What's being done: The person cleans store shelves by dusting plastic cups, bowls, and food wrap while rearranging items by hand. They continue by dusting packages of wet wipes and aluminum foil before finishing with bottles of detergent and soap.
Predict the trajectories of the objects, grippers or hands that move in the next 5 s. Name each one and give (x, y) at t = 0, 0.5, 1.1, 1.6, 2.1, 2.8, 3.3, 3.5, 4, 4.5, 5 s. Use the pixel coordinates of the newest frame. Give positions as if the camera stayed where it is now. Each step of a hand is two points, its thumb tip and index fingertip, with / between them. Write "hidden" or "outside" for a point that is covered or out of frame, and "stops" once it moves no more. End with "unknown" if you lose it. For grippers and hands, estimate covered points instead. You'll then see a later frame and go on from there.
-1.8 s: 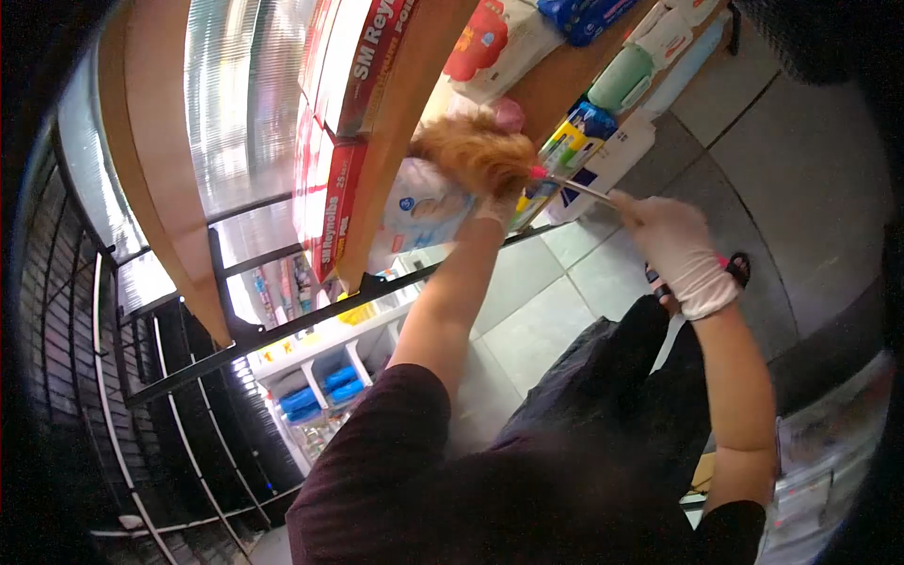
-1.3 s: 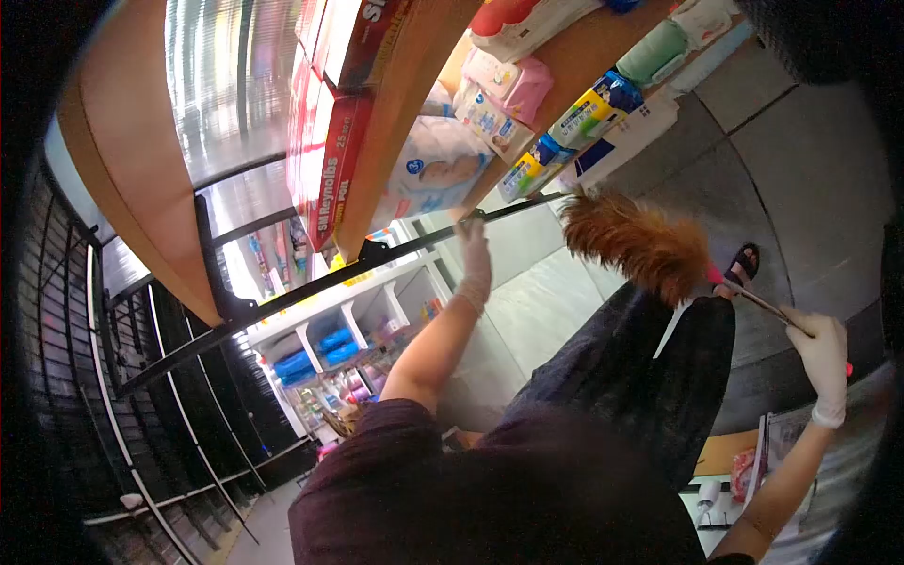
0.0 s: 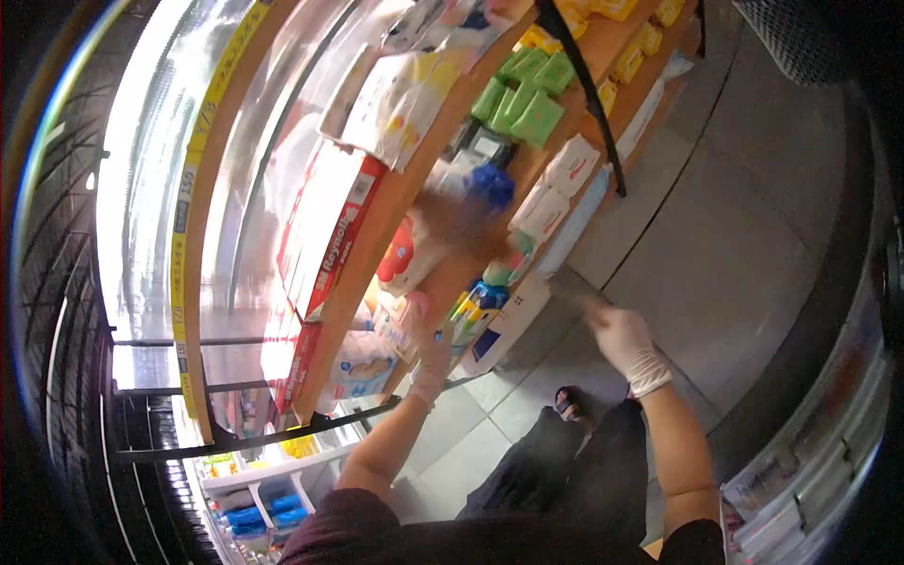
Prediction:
brown feather duster: (477, 236) (542, 145) (631, 0) outside outside outside (749, 24) (751, 38) (688, 61) (666, 72) (745, 61)
left hand: (450, 325)/(415, 303) (509, 275)/(485, 249) (654, 74)/(649, 65) (671, 80)/(666, 73) (676, 21)/(669, 24) outside/(718, 7) (758, 25)/(759, 36) (775, 41)/(778, 55) (844, 213)/(842, 225) (851, 220)/(850, 224) (846, 221)/(844, 220)
right hand: (592, 318)/(592, 310) (657, 231)/(654, 221) (712, 85)/(709, 90) (710, 21)/(699, 16) outside outside (807, 66)/(807, 71) (814, 67)/(811, 69) (750, 49)/(743, 52) (730, 65)/(726, 72) (760, 84)/(762, 86)

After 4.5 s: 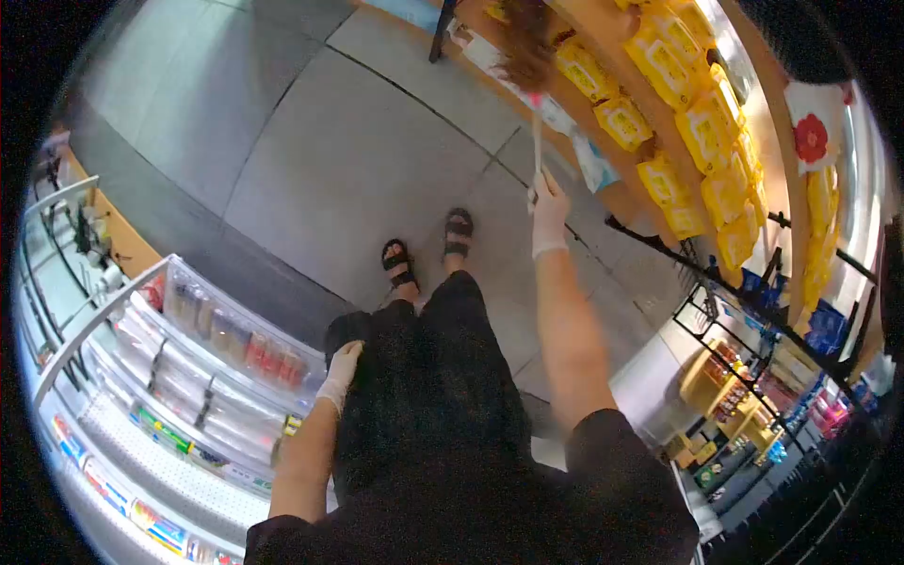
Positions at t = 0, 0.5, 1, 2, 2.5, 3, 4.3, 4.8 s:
brown feather duster: (528, 59) (574, 241) (611, 218) outside outside hidden hidden hidden
left hand: (360, 345)/(362, 344) (368, 338)/(374, 337) (414, 329)/(418, 328) (269, 280)/(279, 276) (159, 235)/(169, 231) (93, 161)/(102, 159) unknown
right hand: (545, 176)/(540, 172) (542, 250)/(540, 254) (571, 225)/(564, 230) (292, 52)/(299, 46) outside outside unknown

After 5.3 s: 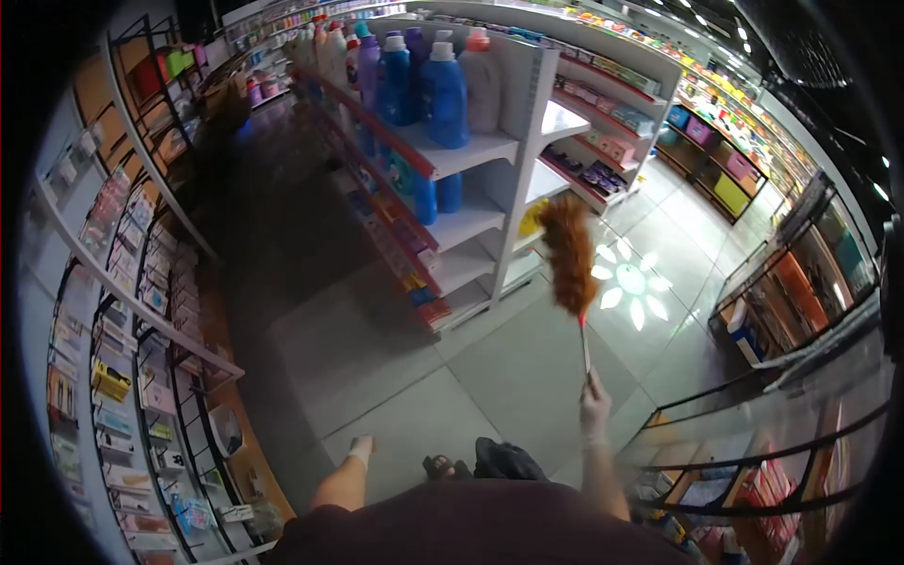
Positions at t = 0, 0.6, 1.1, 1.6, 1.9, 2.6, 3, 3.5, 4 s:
brown feather duster: (572, 275) (582, 189) (668, 236) (597, 113) (564, 79) (594, 93) (615, 94) (552, 128) (576, 169)
left hand: (371, 433)/(377, 439) (411, 419)/(411, 426) (516, 311)/(511, 317) (515, 283)/(511, 291) (529, 253)/(525, 260) (524, 267)/(523, 278) (541, 246)/(540, 253) (522, 257)/(520, 266) (544, 248)/(540, 258)
right hand: (588, 385)/(591, 372) (627, 284)/(626, 271) (660, 299)/(665, 292) (647, 161)/(639, 151) (619, 124)/(614, 115) (648, 138)/(644, 133) (653, 147)/(651, 140) (633, 159)/(626, 150) (622, 214)/(617, 209)

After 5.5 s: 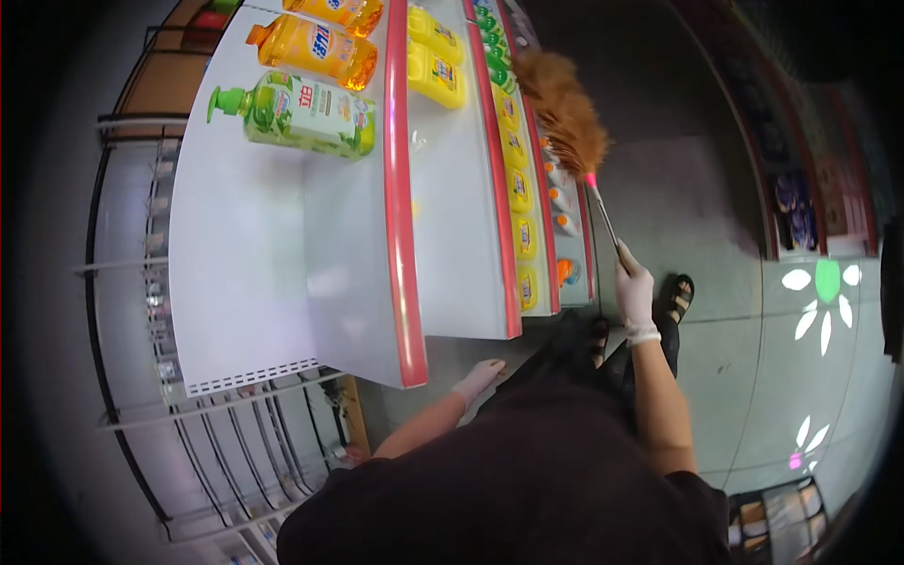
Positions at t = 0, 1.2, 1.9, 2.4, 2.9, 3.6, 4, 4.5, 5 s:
brown feather duster: (572, 130) (581, 6) (579, 44) (576, 74) (377, 38) (312, 223) (299, 189) (551, 118) (557, 118)
green pump soap bottle: (304, 116) (304, 116) (304, 116) (297, 117) (145, 258) (654, 523) (451, 529) (259, 307) (288, 268)
left hand: (506, 361)/(509, 364) (455, 81)/(447, 85) (271, 102)/(266, 111) (242, 94)/(239, 132) (70, 305)/(76, 341) outside outside (198, 305)/(206, 332) (219, 266)/(231, 287)
right hand: (615, 259)/(614, 242) (648, 71)/(644, 66) (622, 29)/(622, 36) (616, 8)/(618, 13) outside (420, 79)/(385, 108) (411, 65)/(386, 85) outside/(571, 4) outside/(590, 0)

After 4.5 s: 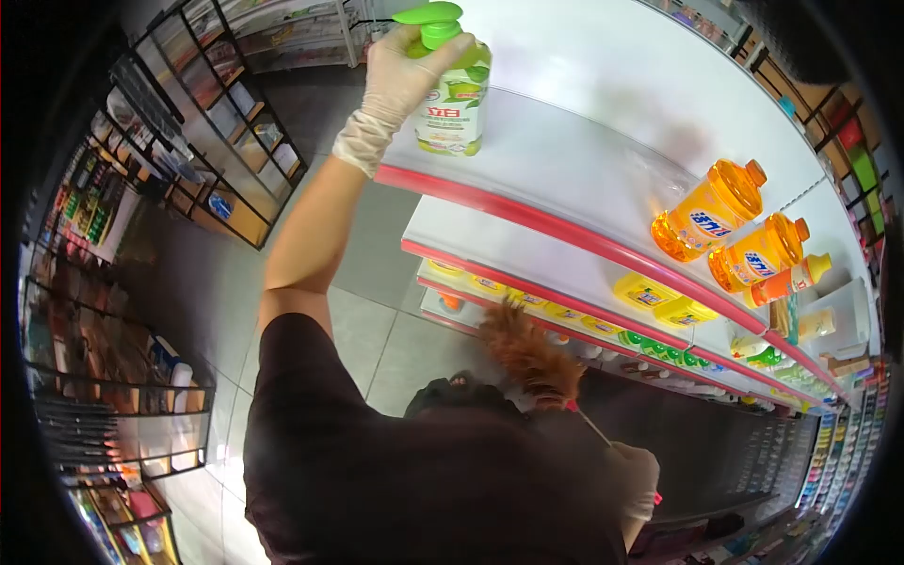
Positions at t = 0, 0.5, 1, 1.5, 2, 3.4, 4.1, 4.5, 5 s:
brown feather duster: (541, 366) (541, 370) (568, 395) (582, 403) (565, 393) (605, 434) (693, 461) (798, 320) (775, 330)
green pump soap bottle: (452, 93) (490, 114) stops
large orange detergent bottle: (708, 213) (708, 213) (708, 213) (679, 189) (625, 156) (614, 152) stops
large orange detergent bottle: (757, 254) (757, 254) (757, 254) (757, 254) (757, 254) (711, 211) stops
slim orange bottle with yellow cap: (785, 282) (785, 282) (785, 282) (785, 282) (785, 282) (785, 282) (788, 281) (809, 244) (773, 245)
left hand: (464, 40)/(448, 31) (517, 53)/(502, 51) (705, 158)/(677, 65) (713, 184)/(705, 133) (650, 120)/(633, 67) (755, 219)/(763, 173) (811, 291)/(809, 252) (829, 259)/(824, 215) (792, 249)/(785, 217)
right hand: (614, 453)/(616, 446) (614, 465)/(612, 462) (609, 471)/(607, 471) (607, 476)/(604, 475) (598, 465)/(597, 463) (597, 506)/(592, 505) (642, 531)/(635, 528) (778, 417)/(783, 402) (772, 439)/(779, 424)

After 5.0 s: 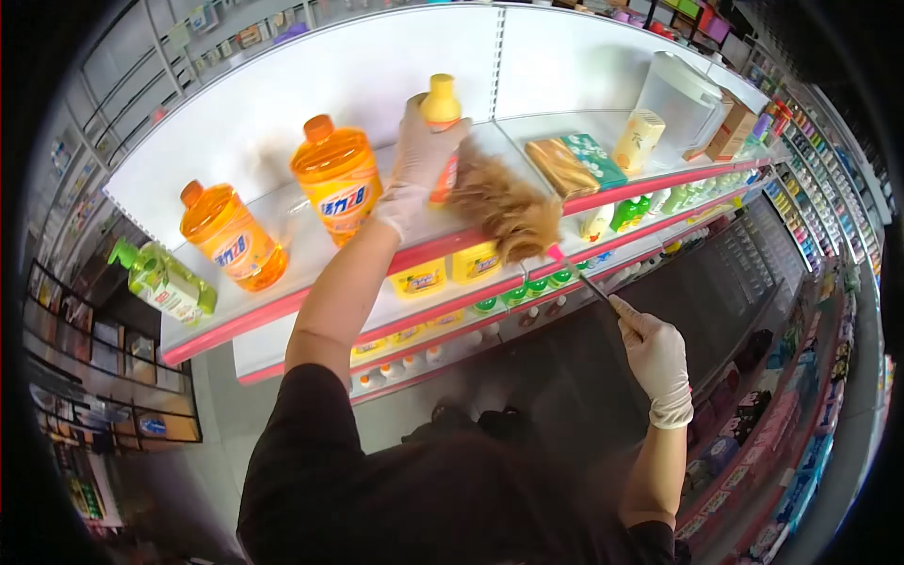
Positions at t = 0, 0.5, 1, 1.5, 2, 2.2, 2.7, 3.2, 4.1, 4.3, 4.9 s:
brown feather duster: (513, 215) (570, 191) (635, 155) (570, 178) (604, 256) (515, 367) (296, 432) (261, 358) (246, 360) (239, 467) (268, 464)
slim orange bottle with yellow cap: (442, 141) (466, 151) (464, 142) (456, 142) (455, 151) stops
left hand: (462, 123)/(431, 104) (493, 123)/(460, 113) (497, 118)/(462, 111) (490, 151)/(456, 143) (507, 300)/(480, 273) (463, 385)/(452, 373) (419, 499)/(419, 495) (387, 553)/(389, 549) (362, 526)/(368, 524) (350, 525)/(356, 522) (366, 522)/(369, 520)
right hand: (632, 320)/(627, 298) (658, 293)/(652, 272) (682, 280)/(677, 257) (671, 270)/(663, 251) (657, 360)/(666, 368) (618, 388)/(618, 384) (406, 412)/(398, 409) (321, 406)/(319, 399) (298, 392)/(297, 388) (300, 444)/(296, 437) (365, 464)/(357, 454)

